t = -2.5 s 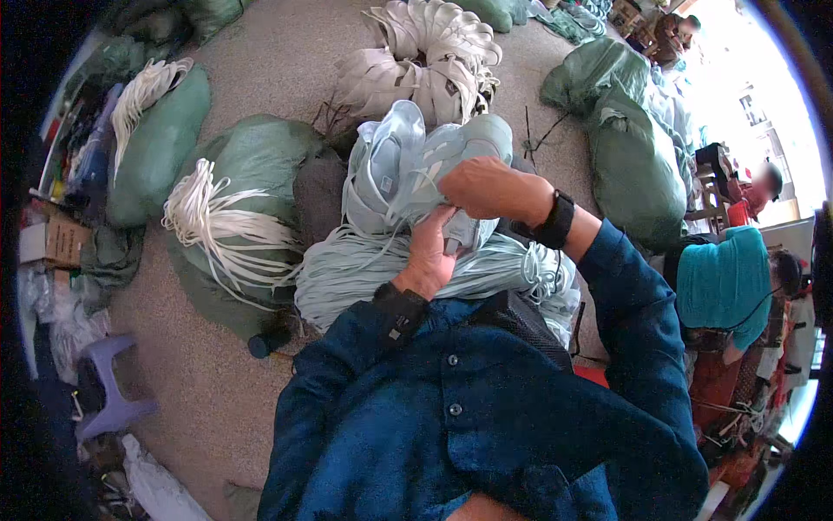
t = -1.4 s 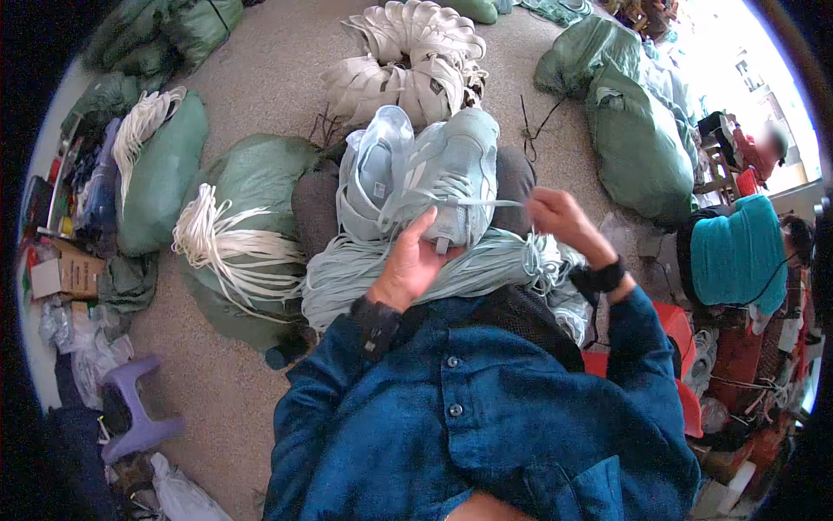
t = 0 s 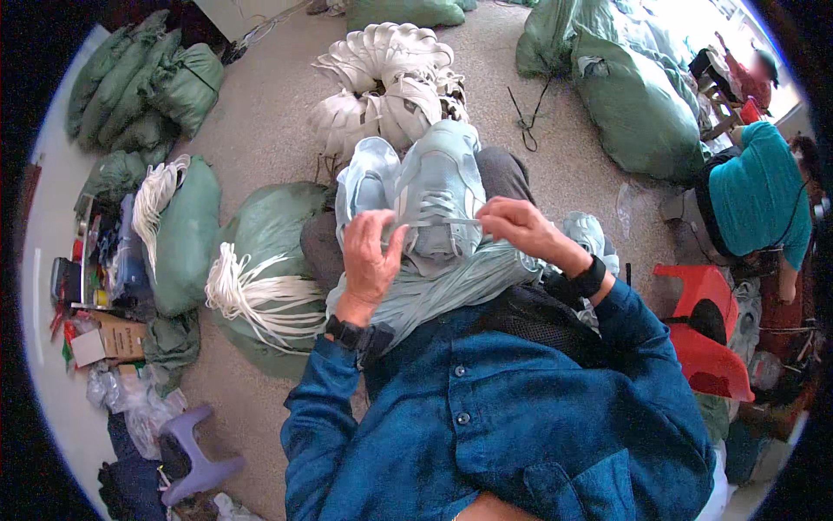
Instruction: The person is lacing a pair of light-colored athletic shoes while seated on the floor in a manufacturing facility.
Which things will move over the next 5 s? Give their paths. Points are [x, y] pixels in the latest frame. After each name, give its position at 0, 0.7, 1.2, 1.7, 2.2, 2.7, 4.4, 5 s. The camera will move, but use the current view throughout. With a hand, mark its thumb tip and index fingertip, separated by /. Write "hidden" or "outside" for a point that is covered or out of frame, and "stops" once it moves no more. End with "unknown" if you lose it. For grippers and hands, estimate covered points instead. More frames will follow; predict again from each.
light blue shoelace: [440, 218] [472, 211] [446, 216] [448, 217] [453, 212] [441, 220] [443, 214] [441, 208]
left hand: [403, 228]/[396, 221] [456, 240]/[452, 232] [458, 239]/[453, 233] [459, 241]/[455, 233] [458, 241]/[454, 225] [444, 236]/[443, 223] [446, 246]/[437, 231] [441, 241]/[438, 239]
right hand: [485, 221]/[490, 237] [663, 152]/[652, 149] [479, 235]/[479, 236] [475, 235]/[478, 233] [472, 225]/[479, 223] [462, 232]/[470, 229] [472, 230]/[480, 228] [463, 240]/[469, 226]

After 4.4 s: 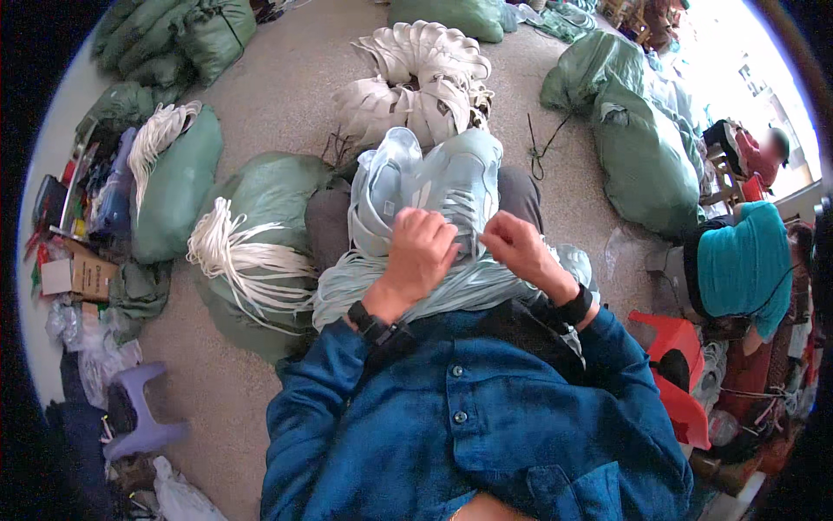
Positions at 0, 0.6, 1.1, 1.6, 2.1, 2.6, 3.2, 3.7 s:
light blue shoelace: [462, 216] [460, 211] [452, 218] [459, 212] [440, 217] [467, 210] [467, 216] [469, 217]
left hand: [458, 247]/[454, 232] [453, 242]/[450, 239] [374, 295]/[372, 295] [438, 232]/[437, 213] [427, 235]/[433, 217] [414, 234]/[418, 226] [428, 222]/[427, 220] [426, 218]/[425, 214]
right hand: [485, 238]/[492, 238] [473, 246]/[482, 234] [481, 241]/[483, 221] [496, 234]/[497, 222] [450, 219]/[447, 207] [553, 175]/[540, 181] [544, 214]/[538, 200] [464, 252]/[456, 241]

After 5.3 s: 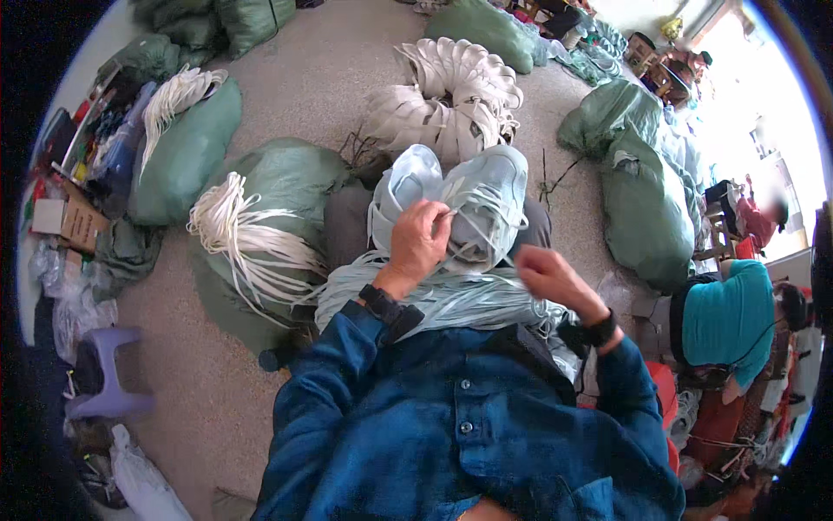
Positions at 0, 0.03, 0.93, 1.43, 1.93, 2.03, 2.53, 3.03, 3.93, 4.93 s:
light blue sneaker: [485, 201] [485, 202] [488, 202] [500, 200] [495, 199] [496, 199] [502, 202] stops
light blue shoelace: [484, 219] [486, 228] [473, 219] [473, 240] [479, 236] [481, 237] [472, 239] [489, 226] [499, 224] [480, 209]
left hand: [449, 216]/[446, 212] [449, 217]/[446, 213] [448, 223]/[443, 198] [462, 228]/[462, 217] [476, 244]/[481, 230] [475, 240]/[479, 228] [460, 227]/[470, 208] [450, 244]/[444, 240] [390, 233]/[392, 219] [477, 232]/[483, 226]
right hand: [517, 266]/[520, 269] [537, 274]/[540, 275] [501, 252]/[505, 254] [486, 285]/[487, 284] [480, 299]/[484, 299] [482, 297]/[485, 297] [495, 293]/[494, 296] [546, 269]/[539, 286] [644, 237]/[634, 246] [502, 256]/[499, 258]

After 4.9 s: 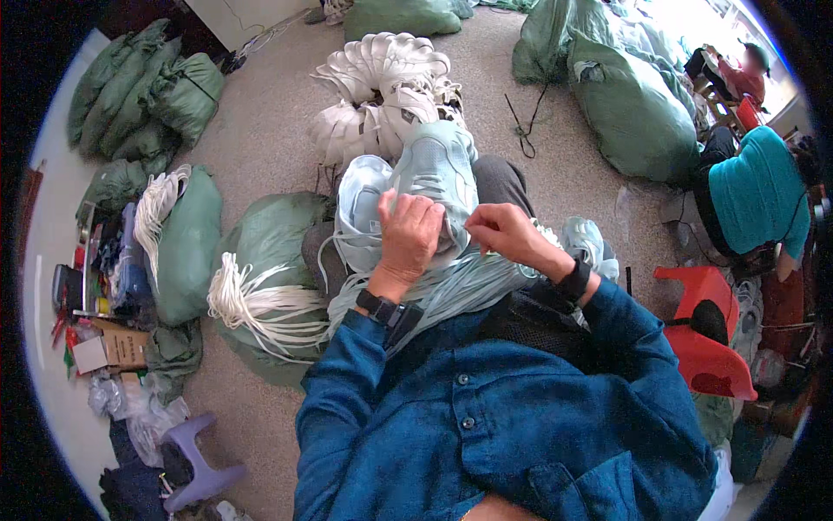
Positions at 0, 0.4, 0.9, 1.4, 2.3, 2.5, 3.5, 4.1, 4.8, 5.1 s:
light blue sneaker: [436, 180] [432, 181] [429, 184] [428, 184] [426, 189] [422, 190] [424, 187] [425, 186] [422, 191] [412, 195]
light blue shoelace: [431, 194] [428, 214] [428, 214] [428, 214] [424, 220] [421, 222] [438, 214] stops
left hand: [438, 217]/[440, 209] [446, 237]/[444, 228] [452, 239]/[453, 226] [452, 236]/[452, 227] [382, 248]/[380, 248] [386, 263]/[383, 258] [427, 228]/[425, 222] [444, 241]/[438, 238] [412, 242]/[413, 227] [415, 246]/[418, 226]
right hand: [472, 230]/[472, 232] [468, 222]/[471, 222] [473, 222]/[479, 221] [470, 224]/[474, 220] [463, 232]/[469, 213] [455, 224]/[454, 205] [458, 224]/[461, 230] [458, 245]/[466, 230] [463, 232]/[466, 209] [454, 229]/[444, 209]

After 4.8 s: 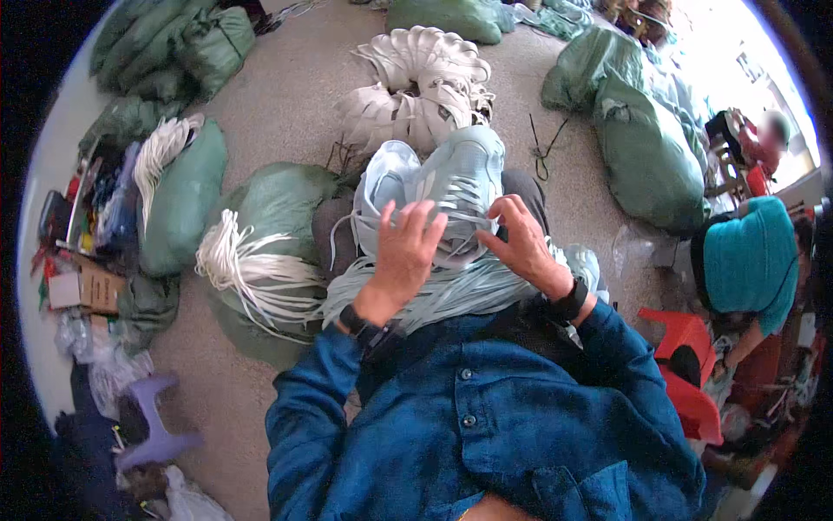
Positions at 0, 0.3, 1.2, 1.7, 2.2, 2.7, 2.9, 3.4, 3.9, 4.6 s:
light blue shoelace: [462, 216] [462, 214] [466, 204] [466, 205] [425, 195] [442, 204] [444, 204] [475, 222] [461, 219] [469, 216]
left hand: [434, 234]/[439, 220] [436, 239]/[443, 220] [424, 214]/[422, 211] [429, 215]/[427, 212] [442, 226]/[435, 218] [430, 218]/[426, 214] [434, 219]/[429, 219] [435, 223]/[426, 214] [430, 219]/[430, 211] [460, 239]/[456, 226]
right hand: [483, 235]/[492, 214] [478, 230]/[474, 209] [540, 166]/[528, 172] [514, 165]/[504, 175] [434, 159]/[422, 148] [453, 224]/[449, 216] [448, 221]/[453, 220] [559, 260]/[565, 261] [500, 236]/[495, 225] [500, 238]/[502, 235]

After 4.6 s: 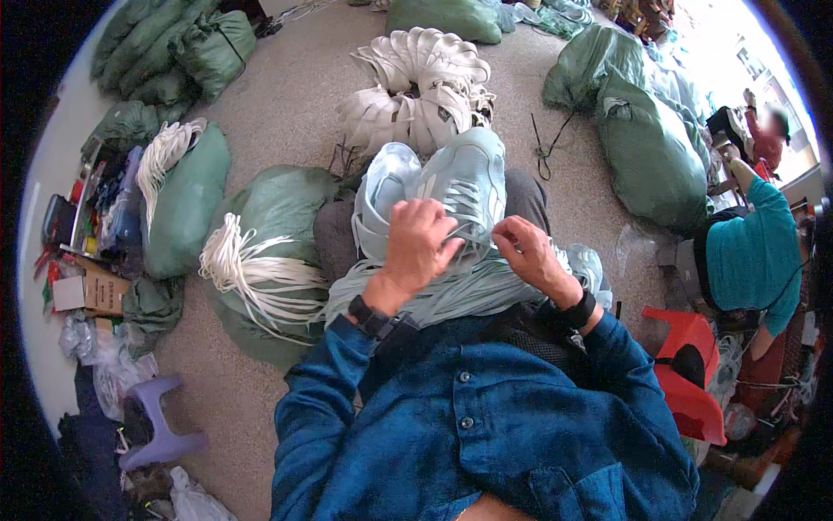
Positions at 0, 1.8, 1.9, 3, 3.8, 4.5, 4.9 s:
light blue shoelace: [466, 219] [462, 198] [463, 199] [455, 212] [444, 208] [446, 211] [450, 222]
left hand: [457, 242]/[453, 228] [478, 225]/[476, 222] [474, 225]/[473, 221] [429, 217]/[429, 210] [413, 205]/[413, 197] [413, 213]/[410, 204] [421, 221]/[419, 215]
right hand: [498, 240]/[499, 236] [504, 244]/[503, 242] [504, 244]/[504, 243] [491, 246]/[489, 240] [463, 247]/[466, 240] [454, 239]/[456, 227] [486, 257]/[494, 255]

